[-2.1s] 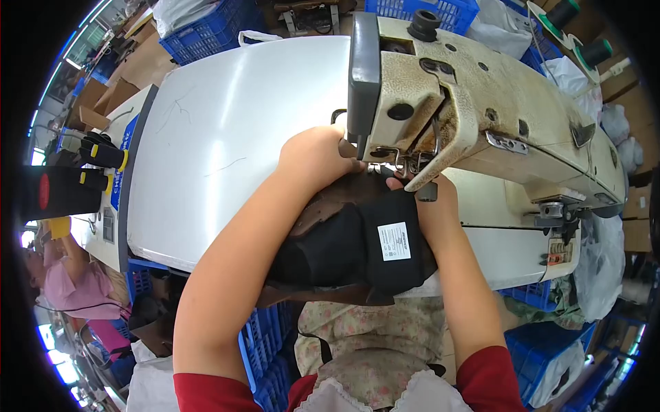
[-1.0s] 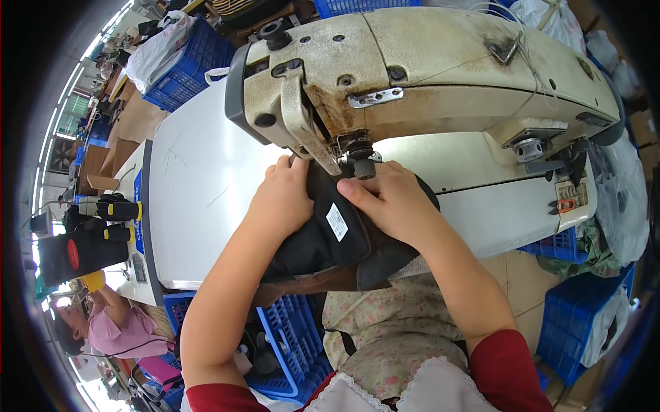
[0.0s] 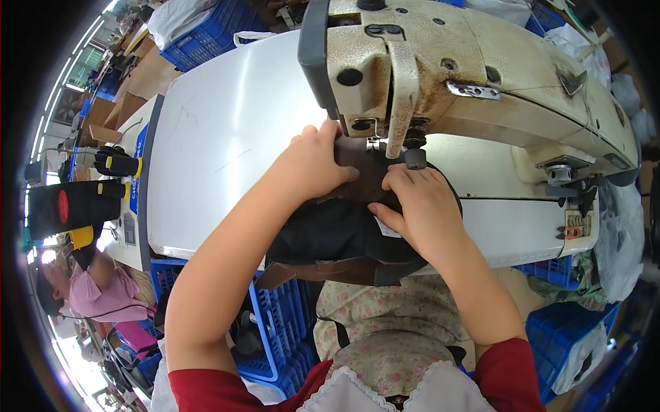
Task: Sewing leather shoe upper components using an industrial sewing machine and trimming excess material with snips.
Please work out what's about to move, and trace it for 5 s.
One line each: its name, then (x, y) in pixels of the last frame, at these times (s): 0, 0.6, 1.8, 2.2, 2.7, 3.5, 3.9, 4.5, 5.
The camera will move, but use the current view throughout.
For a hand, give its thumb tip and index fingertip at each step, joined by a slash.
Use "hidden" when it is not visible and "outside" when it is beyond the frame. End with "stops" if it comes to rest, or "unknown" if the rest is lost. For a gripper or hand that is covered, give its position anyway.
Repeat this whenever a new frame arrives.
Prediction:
brown leather shoe upper with black lining: (345, 221) (346, 217) (343, 206) (340, 193) (349, 201) (316, 184) (319, 186) (313, 176) (308, 165)
left hand: (353, 181)/(331, 132) (353, 175)/(335, 126) (353, 154)/(349, 129) (349, 148)/(347, 119) (326, 170)/(317, 148) (374, 194)/(368, 173) (390, 208)/(384, 172) (369, 213)/(371, 187) (357, 208)/(363, 185)
right hand: (378, 208)/(393, 194) (381, 205)/(398, 196) (375, 181)/(392, 179) (370, 173)/(385, 173) (374, 183)/(388, 171) (398, 182)/(398, 169) (396, 155)/(392, 146) (395, 162)/(392, 153) (392, 167)/(389, 154)

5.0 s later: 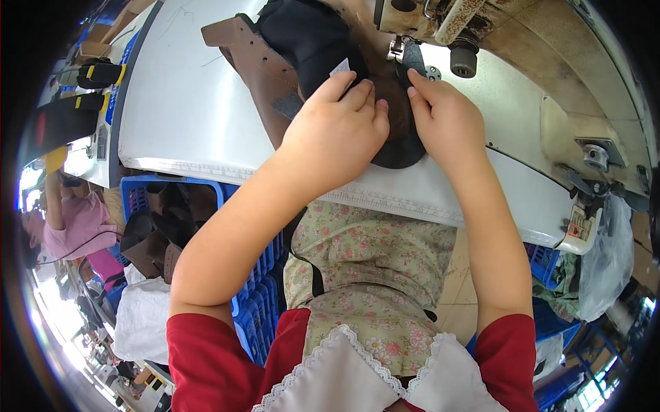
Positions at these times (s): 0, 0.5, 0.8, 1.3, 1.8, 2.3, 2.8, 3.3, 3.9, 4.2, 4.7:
brown leather shoe upper with black lining: (315, 67) (317, 55) (317, 60) (320, 59) (323, 54) (328, 43) (331, 39) (336, 32) (336, 24) (339, 22) (331, 19)
left hand: (364, 126)/(377, 101) (361, 123)/(376, 91) (374, 144)/(387, 80) (364, 148)/(389, 85) (360, 142)/(391, 84) (353, 124)/(391, 73) (344, 112)/(386, 74) (345, 99)/(386, 72) (343, 80)/(380, 66) (343, 81)/(380, 67) (343, 88)/(380, 70)
right hand: (413, 91)/(412, 78) (412, 89)/(412, 72) (415, 89)/(416, 77) (412, 94)/(414, 78) (411, 93)/(413, 77) (409, 86)/(412, 69) (405, 85)/(412, 68) (405, 84)/(414, 67) (402, 81)/(414, 62) (403, 81)/(415, 74) (397, 83)/(408, 64)

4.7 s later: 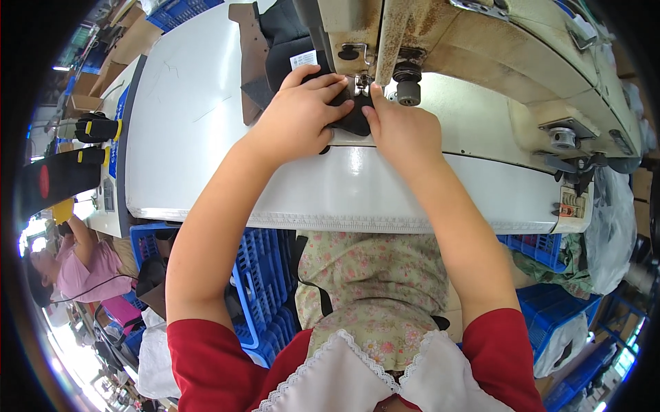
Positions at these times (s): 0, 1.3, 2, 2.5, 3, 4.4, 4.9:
brown leather shoe upper with black lining: (297, 64) (287, 75) (291, 70) (292, 67) (296, 78) (274, 81) (227, 103)
orange-handled thread snips: (566, 210) (566, 210) (566, 210) (566, 210) (564, 210) (380, 131) (361, 139)
left hand: (318, 126)/(349, 103) (307, 129)/(336, 104) (312, 127)/(340, 102) (317, 129)/(344, 104) (309, 123)/(343, 97) (363, 142)/(362, 111) (267, 147)/(277, 123)
right hand: (367, 111)/(374, 91) (602, 164)/(601, 148) (632, 135)/(628, 131) (628, 154)/(626, 152) (562, 208)/(564, 201) (334, 91)/(359, 47) (357, 152)/(365, 131)

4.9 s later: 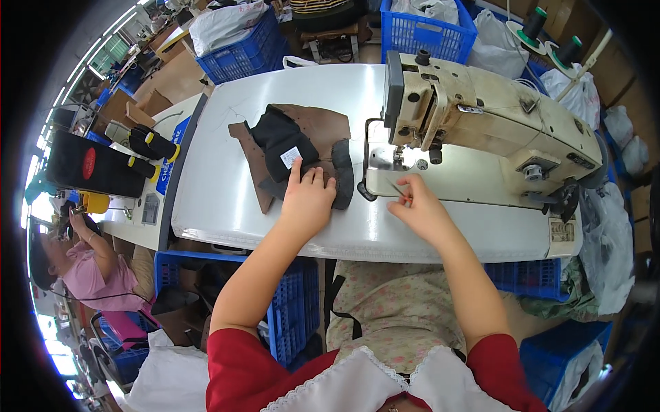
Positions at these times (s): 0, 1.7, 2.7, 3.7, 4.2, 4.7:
brown leather shoe upper with black lining: (294, 154) (293, 153) (291, 143) (280, 140) stops
orange-handled thread snips: (400, 191) (359, 174) (360, 165) (349, 151) (337, 145) (344, 160)
left hand: (323, 196)/(330, 178) (324, 197)/(332, 176) (310, 171)/(314, 154) (272, 171)/(260, 157) (278, 175)/(281, 162) (282, 177)/(286, 163)
right hand: (394, 203)/(399, 188) (356, 184)/(362, 172) (365, 175)/(369, 169) (349, 159)/(352, 156) (343, 160)/(342, 155) (348, 167)/(352, 168)

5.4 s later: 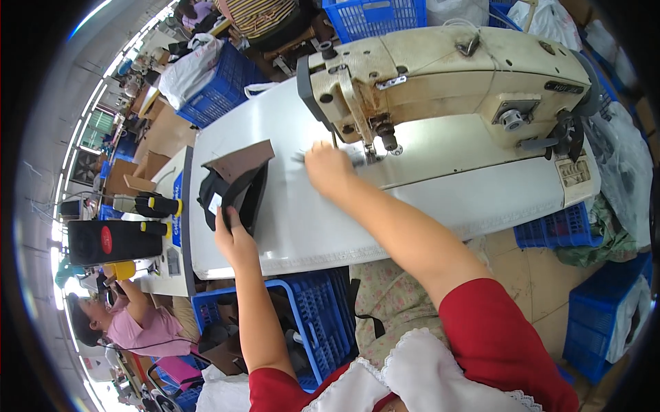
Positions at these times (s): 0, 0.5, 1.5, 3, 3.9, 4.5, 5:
brown leather shoe upper with black lining: (235, 185) (238, 194) (256, 220) (303, 268) (316, 216) (297, 226) (298, 218)
orange-handled thread snips: (300, 158) (454, 198) (569, 171) stops
left hand: (229, 207)/(222, 204) (233, 209)/(226, 205) (270, 210)/(273, 189) (295, 185)/(286, 194) (326, 274)/(324, 249) (323, 272)/(324, 237) (325, 264)/(321, 235)
right hand: (313, 172)/(313, 169) (471, 212)/(457, 196) (311, 271)/(287, 220) (343, 266)/(332, 261) (354, 230)/(341, 227) (348, 222)/(340, 218) (371, 209)/(364, 182)

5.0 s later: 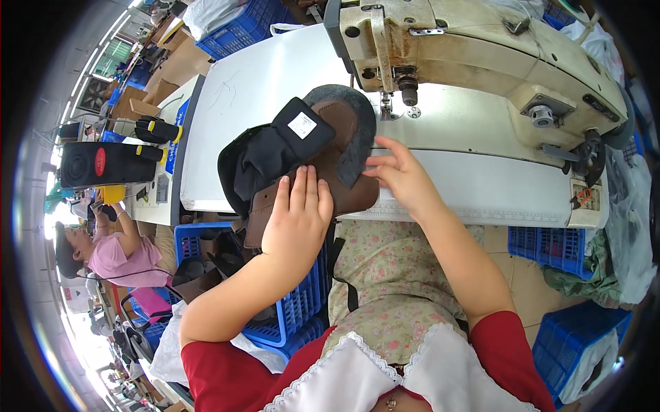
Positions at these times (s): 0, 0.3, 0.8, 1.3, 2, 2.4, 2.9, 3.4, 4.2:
brown leather shoe upper with black lining: (299, 160) (296, 160) (315, 144) (320, 140) (320, 145) (318, 145) (318, 144) (329, 140) (325, 143)
left hand: (316, 214)/(318, 182) (319, 214)/(322, 182) (344, 186)/(349, 152) (348, 177)/(363, 146) (343, 177)/(349, 147) (346, 181)/(348, 153) (337, 192)/(349, 156) (348, 181)/(356, 154) (362, 177)/(366, 152)
right hand: (378, 168)/(376, 140) (356, 163)/(360, 141) (384, 140)/(384, 122) (393, 139)/(393, 118) (390, 140)/(394, 126) (372, 145)/(366, 122) (316, 167)/(312, 168) (385, 153)/(385, 142) (392, 149)/(397, 128)

